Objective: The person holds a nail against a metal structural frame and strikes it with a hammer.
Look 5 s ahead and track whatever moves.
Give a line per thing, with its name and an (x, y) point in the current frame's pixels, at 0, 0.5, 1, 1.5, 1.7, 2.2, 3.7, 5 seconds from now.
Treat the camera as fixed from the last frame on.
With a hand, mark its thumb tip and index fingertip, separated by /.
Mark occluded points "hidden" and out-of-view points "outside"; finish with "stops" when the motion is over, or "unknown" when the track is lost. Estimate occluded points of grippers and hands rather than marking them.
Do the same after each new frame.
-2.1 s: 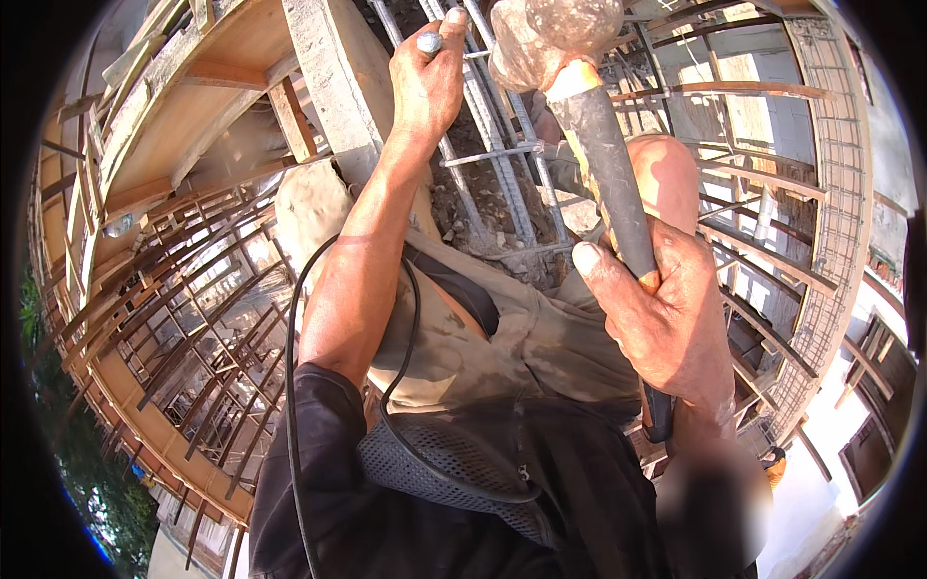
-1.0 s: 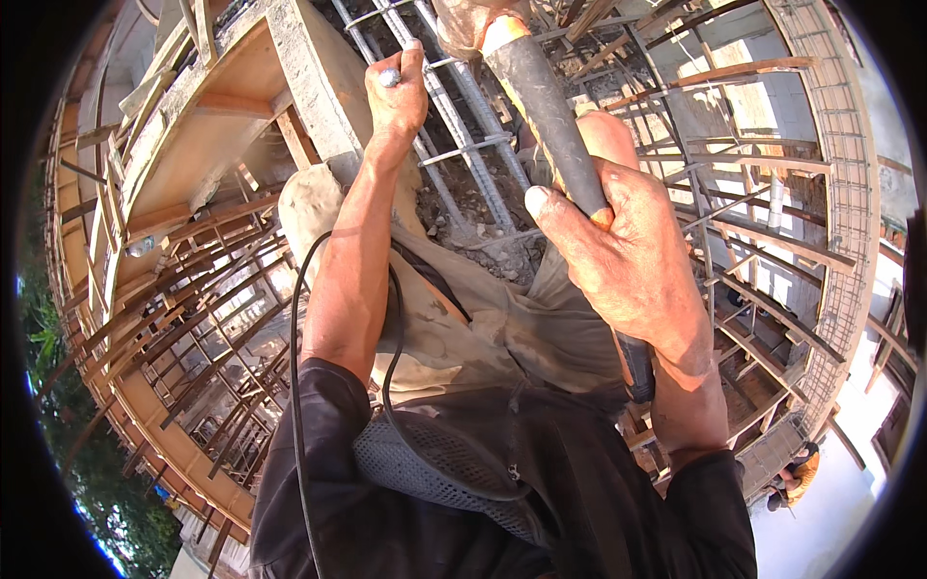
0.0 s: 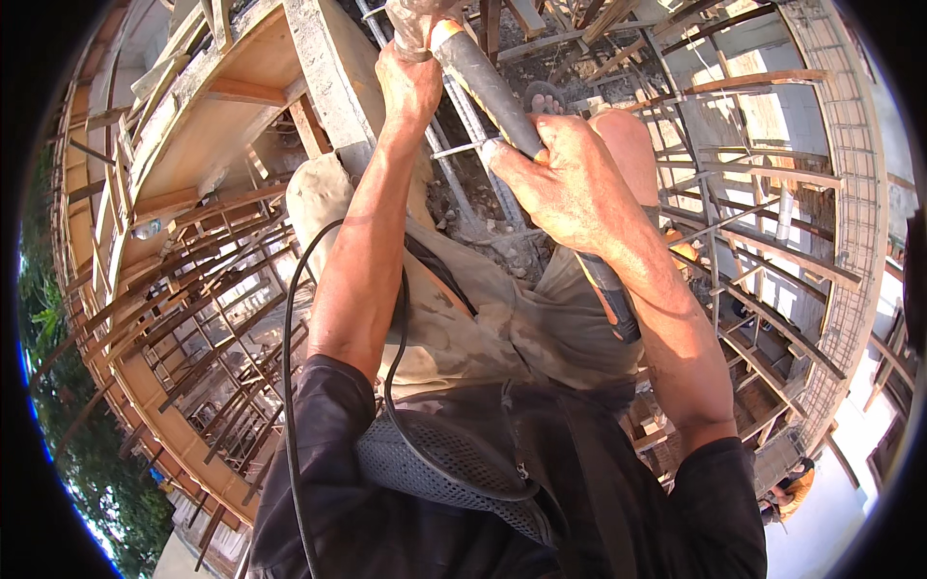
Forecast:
ball-peen hammer with black and orange handle: (495, 96) (489, 122) (635, 136) (550, 148) (532, 140) (543, 146) (810, 274) (531, 177)
long pointed steel chisel: (410, 69) (424, 83) (420, 46) (393, 73) (393, 96) (395, 85) (460, 68) (445, 94)
left hand: (442, 29)/(435, 46) (477, 47)/(457, 47) (429, 4)/(433, 36) (410, 35)/(420, 70) (410, 49)/(421, 84) (404, 42)/(419, 73) (501, 56)/(474, 86) (492, 80)/(482, 81)
right hand: (500, 150)/(525, 168) (512, 170)/(535, 186) (600, 190)/(614, 204) (540, 223)/(563, 247) (530, 220)/(553, 240) (533, 228)/(557, 245) (611, 43)/(609, 113) (527, 217)/(552, 239)

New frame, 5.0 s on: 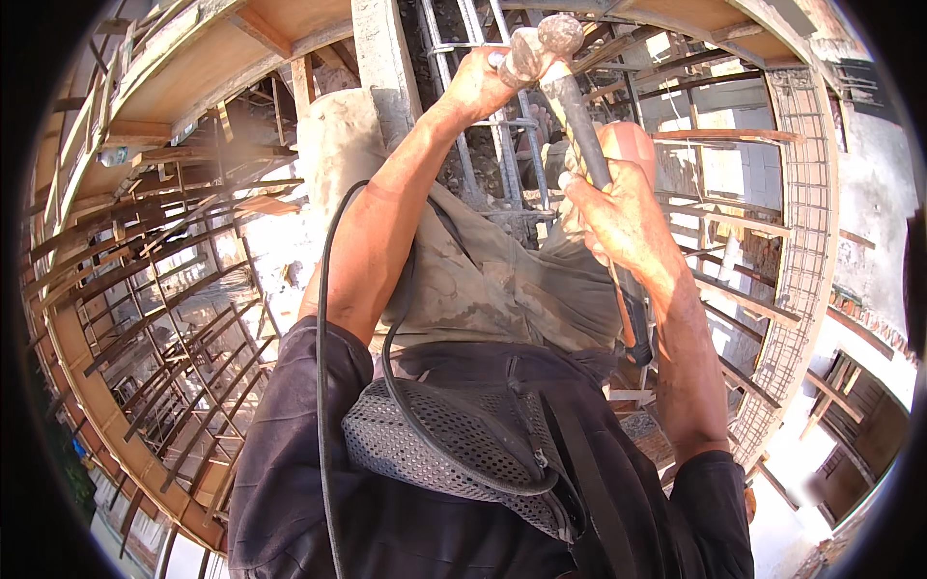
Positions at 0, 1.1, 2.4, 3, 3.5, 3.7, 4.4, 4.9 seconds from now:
ball-peen hammer with black and orange handle: (585, 139) (652, 208) (720, 118) (594, 122) (639, 170) (650, 197) (693, 266) (704, 298)
long pointed steel chisel: (491, 68) (487, 9) (507, 39) (496, 62) (489, 21) (474, 4) (562, 58) (859, 177)
left hand: (540, 68)/(524, 68) outside (552, 41)/(518, 52) (533, 65)/(512, 67) outside/(498, 15) outside outside unknown
right hand: (577, 169)/(588, 195) (640, 243)/(642, 250) (657, 109)/(651, 136) (585, 153)/(592, 181) (621, 213)/(621, 231) (624, 232)/(618, 239) (656, 291)/(658, 311) (671, 319)/(667, 337)

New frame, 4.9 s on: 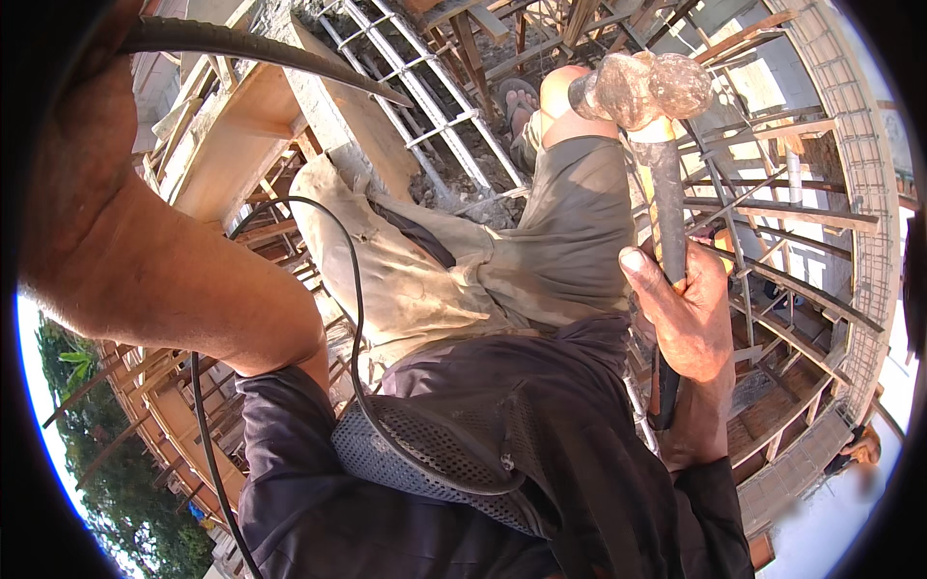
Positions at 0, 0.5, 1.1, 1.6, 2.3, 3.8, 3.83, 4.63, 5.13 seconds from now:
ball-peen hammer with black and orange handle: (668, 214) (650, 233) (802, 274) (789, 336) (825, 370) (697, 280) (690, 277) (605, 191) (628, 149)
long pointed steel chisel: (217, 41) (469, 86) (549, 173) (537, 169) (527, 165) (374, 83) (366, 86) (373, 75) (394, 70)
right hand: (626, 254)/(638, 279) (620, 273)/(635, 296) (753, 292)/(742, 307) (732, 343)/(733, 368) (736, 330)/(739, 356) (648, 303)/(661, 328) (643, 303)/(656, 327) (571, 255)/(581, 221) (582, 222)/(591, 192)

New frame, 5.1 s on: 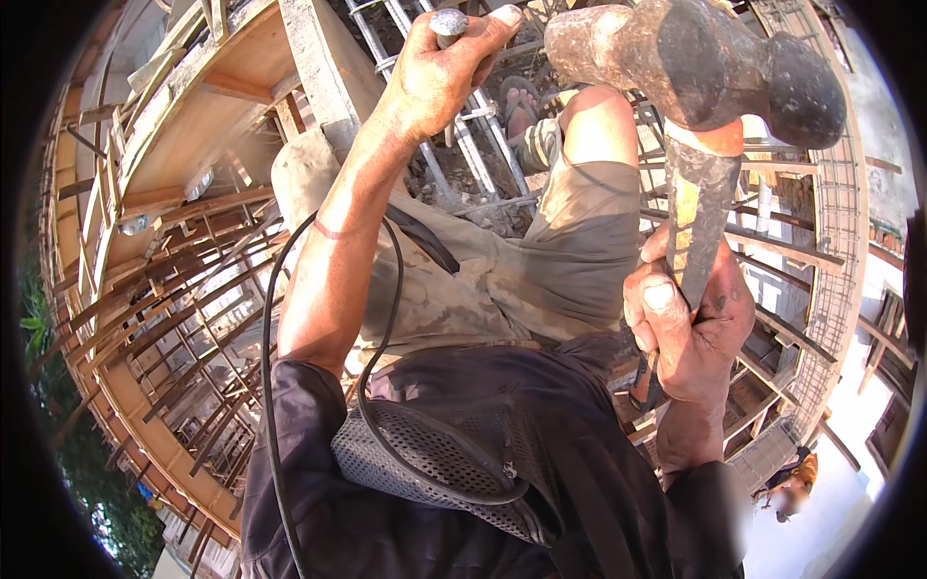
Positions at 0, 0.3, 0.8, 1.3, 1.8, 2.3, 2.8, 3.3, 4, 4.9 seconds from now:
ball-peen hammer with black and orange handle: (697, 217) (681, 230) (650, 265) (613, 257) (571, 254) (706, 168) (840, 429) (871, 169) (545, 186) (729, 159)
long pointed steel chisel: (448, 55) (410, 53) (278, 139) (128, 266) (342, 90) (385, 64) (380, 71) (398, 72) (370, 113) (377, 118)
left hand: (504, 22)/(478, 69) (456, 3)/(438, 64) unknown
right hand: (644, 276)/(650, 246) (639, 278)/(639, 254) (612, 315)/(619, 293) (580, 316)/(585, 291) (542, 313)/(551, 280) (567, 187)/(577, 160) unknown

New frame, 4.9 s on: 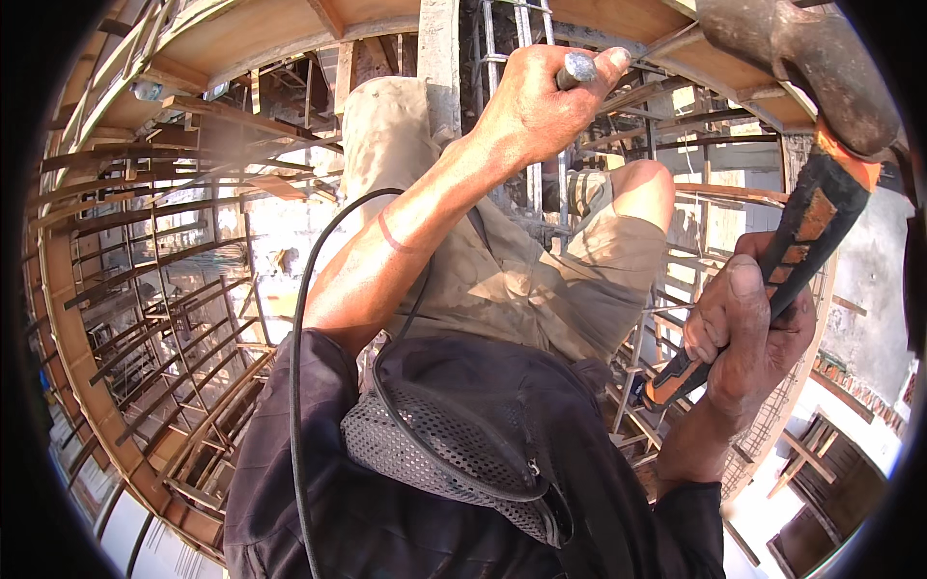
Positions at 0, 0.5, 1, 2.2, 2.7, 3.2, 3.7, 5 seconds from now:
ball-peen hammer with black and orange handle: (800, 243) (795, 383) (755, 394) (711, 333) (712, 325) (720, 314) (758, 328) (788, 364)
long pointed steel chisel: (547, 101) (635, 230) (674, 268) (606, 188) (603, 184) (600, 181) (601, 184) (592, 170)
left hand: (624, 58)/(588, 102) (735, 323)/(749, 304) (739, 319)/(730, 308) (669, 220)/(678, 204) (670, 211)/(675, 196) (664, 215)/(663, 194) (657, 215)/(657, 199) (646, 177)/(632, 176)
right hand: (747, 252)/(744, 240) (774, 383)/(765, 368) (730, 396)/(724, 384) (681, 335)/(685, 342) (679, 329)/(677, 340) (686, 320)/(689, 328) (714, 324)/(716, 337) (742, 333)/(739, 353)

